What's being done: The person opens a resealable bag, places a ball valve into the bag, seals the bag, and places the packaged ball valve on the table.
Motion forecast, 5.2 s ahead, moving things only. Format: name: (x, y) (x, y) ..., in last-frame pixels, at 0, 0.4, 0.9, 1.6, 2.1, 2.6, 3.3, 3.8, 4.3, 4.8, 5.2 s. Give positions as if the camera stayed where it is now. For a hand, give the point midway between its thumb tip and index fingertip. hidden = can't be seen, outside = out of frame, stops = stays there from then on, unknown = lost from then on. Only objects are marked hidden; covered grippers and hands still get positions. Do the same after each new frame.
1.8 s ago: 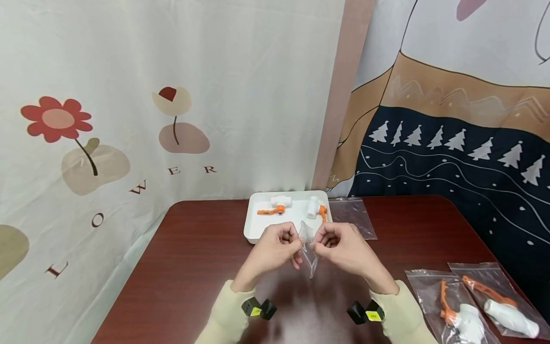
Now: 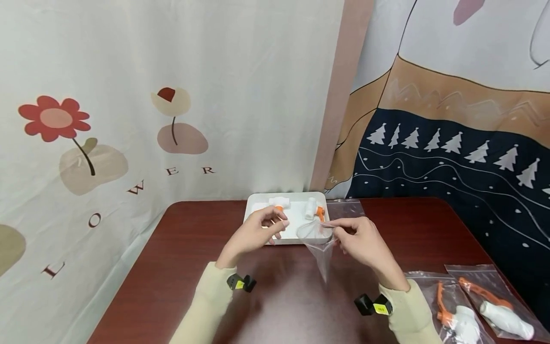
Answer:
white ball valve with orange handle: (278, 204) (278, 204) (278, 204) (281, 205) (282, 205) (281, 207) (280, 203) (284, 203) (286, 204) (290, 204) (294, 208)
left hand: (280, 225) (274, 207) (276, 203) (275, 204) (275, 205) (276, 207) (276, 199) (278, 200) (279, 203) (281, 204) (284, 207)

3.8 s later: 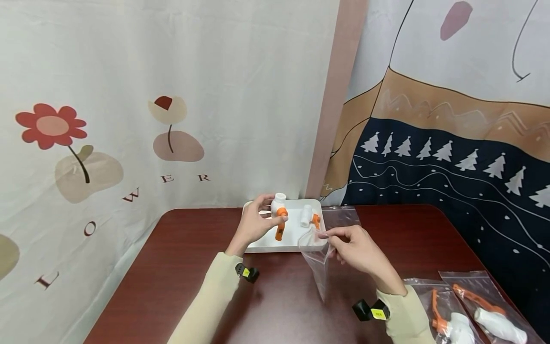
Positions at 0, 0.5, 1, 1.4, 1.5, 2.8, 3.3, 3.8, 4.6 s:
clear resealable plastic bag: (317, 260) (317, 261) (317, 262) (317, 264) (316, 265) (318, 271) (322, 269) (323, 269) (317, 265)
white ball valve with orange handle: (280, 210) (282, 212) (286, 212) (290, 216) (292, 218) (315, 247) (312, 249) (313, 253) (313, 262)
left hand: (273, 208) (275, 210) (277, 211) (280, 215) (282, 217) (310, 247) (309, 249) (310, 255) (304, 253)

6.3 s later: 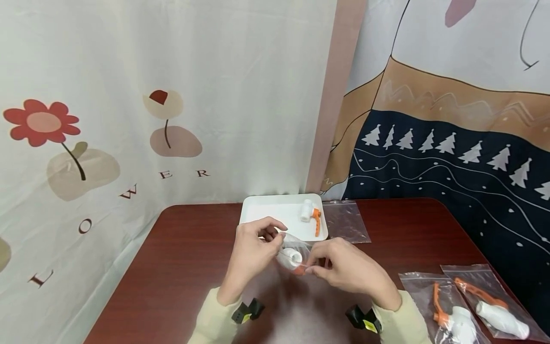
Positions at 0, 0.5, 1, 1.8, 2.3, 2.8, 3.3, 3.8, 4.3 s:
clear resealable plastic bag: (296, 256) (300, 266) (297, 273) (310, 259) (308, 256) (308, 255) (306, 256) (307, 264) (307, 264)
white ball valve with orange handle: (292, 260) (299, 269) (293, 282) (305, 264) (305, 262) (302, 261) (299, 262) (305, 269) (305, 270)
left hand: (276, 234) (274, 256) (262, 263) (281, 248) (280, 237) (281, 237) (290, 239) (299, 246) (300, 247)
right hand: (300, 274) (307, 265) (310, 262) (324, 241) (324, 238) (324, 238) (318, 237) (304, 249) (304, 250)

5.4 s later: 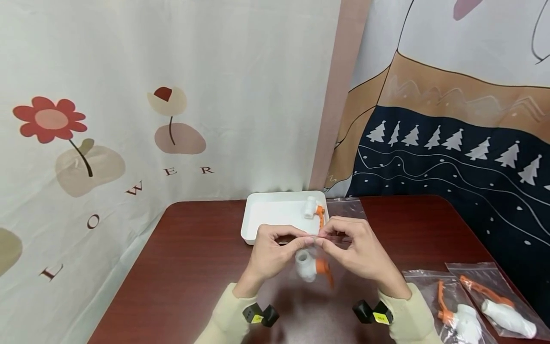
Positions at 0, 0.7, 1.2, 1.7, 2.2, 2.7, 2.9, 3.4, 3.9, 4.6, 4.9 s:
clear resealable plastic bag: (312, 260) (309, 258) (309, 257) (305, 253) (303, 248) (302, 248) (302, 249) (308, 262) (308, 264) (305, 258) (304, 256)
white ball valve with orange handle: (310, 266) (303, 261) (303, 261) (298, 258) (292, 254) (291, 254) (294, 255) (307, 267) (306, 268) (301, 263) (298, 261)
left hand: (304, 241) (298, 236) (296, 235) (289, 231) (283, 228) (282, 228) (288, 230) (306, 242) (305, 241) (296, 235) (291, 232)
right hand: (310, 243) (314, 241) (314, 240) (318, 239) (327, 237) (327, 238) (319, 240) (308, 246) (308, 251) (313, 249) (316, 249)

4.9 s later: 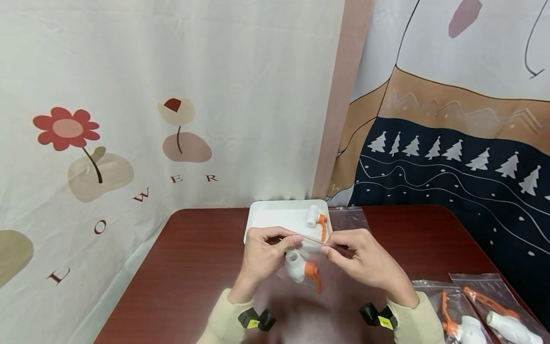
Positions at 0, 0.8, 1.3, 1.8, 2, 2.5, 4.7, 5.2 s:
clear resealable plastic bag: (306, 263) (306, 259) (307, 255) (317, 250) (323, 247) (346, 234) (451, 244) (450, 245)
white ball valve with orange handle: (301, 268) (296, 263) (297, 261) (311, 259) (318, 259) (340, 244) (449, 253) (450, 253)
left hand: (294, 239) (285, 233) (287, 231) (288, 230) (289, 230) (283, 233) (262, 248) (262, 248)
right hand: (318, 256) (330, 255) (312, 251) (309, 247) (314, 242) (335, 225) (437, 236) unknown

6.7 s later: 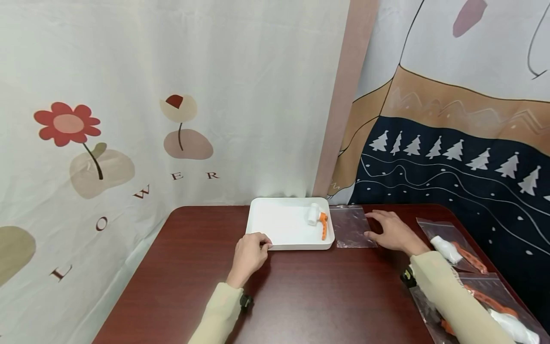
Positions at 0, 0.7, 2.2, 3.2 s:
clear resealable plastic bag: (352, 226) (352, 227) (355, 238) (358, 242)
right hand: (359, 224) (336, 238) (363, 219) (359, 224)

